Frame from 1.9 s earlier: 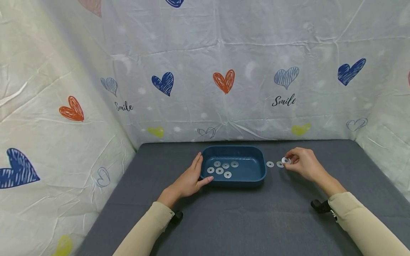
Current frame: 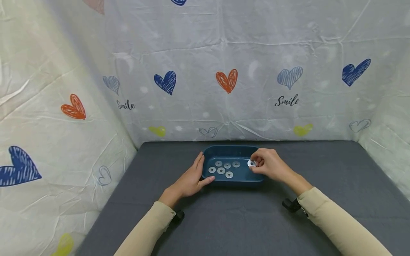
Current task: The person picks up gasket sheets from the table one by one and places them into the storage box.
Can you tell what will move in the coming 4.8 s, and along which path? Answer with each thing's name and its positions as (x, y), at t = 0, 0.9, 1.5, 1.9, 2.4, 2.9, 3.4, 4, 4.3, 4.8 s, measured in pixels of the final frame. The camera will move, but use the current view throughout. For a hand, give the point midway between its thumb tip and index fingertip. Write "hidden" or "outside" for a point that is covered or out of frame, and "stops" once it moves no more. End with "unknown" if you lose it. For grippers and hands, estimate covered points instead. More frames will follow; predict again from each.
silver ring gasket: (252, 164) (237, 170) stops
right hand: (236, 163) (221, 168) (222, 171) (225, 169) (239, 168) (259, 167) (266, 167) (268, 164) stops

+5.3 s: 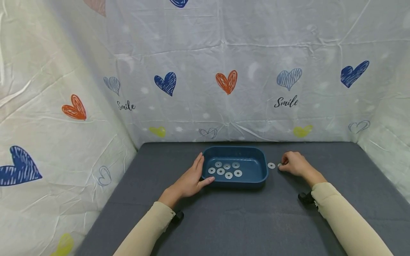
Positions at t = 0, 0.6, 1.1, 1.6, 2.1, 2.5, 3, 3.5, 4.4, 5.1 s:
silver ring gasket: (281, 166) (282, 165) (282, 164) (279, 163) (274, 162) (264, 161) (253, 160) (245, 160) stops
right hand: (266, 164) (267, 164) (265, 163) (263, 162) (258, 161) (250, 161) (238, 159) (230, 159) (230, 163) (240, 158)

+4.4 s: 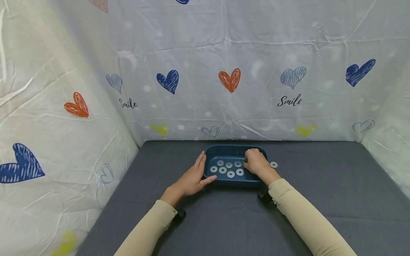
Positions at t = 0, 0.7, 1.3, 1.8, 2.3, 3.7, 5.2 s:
right hand: (232, 162) (242, 157) (259, 158) (263, 159) (263, 162) (258, 162) (257, 161)

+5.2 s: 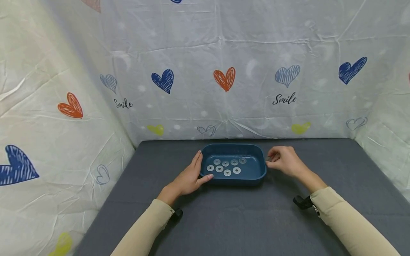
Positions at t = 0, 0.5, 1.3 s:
silver ring gasket: (269, 159) (263, 160) (244, 160)
right hand: (253, 159) (248, 160) (231, 159)

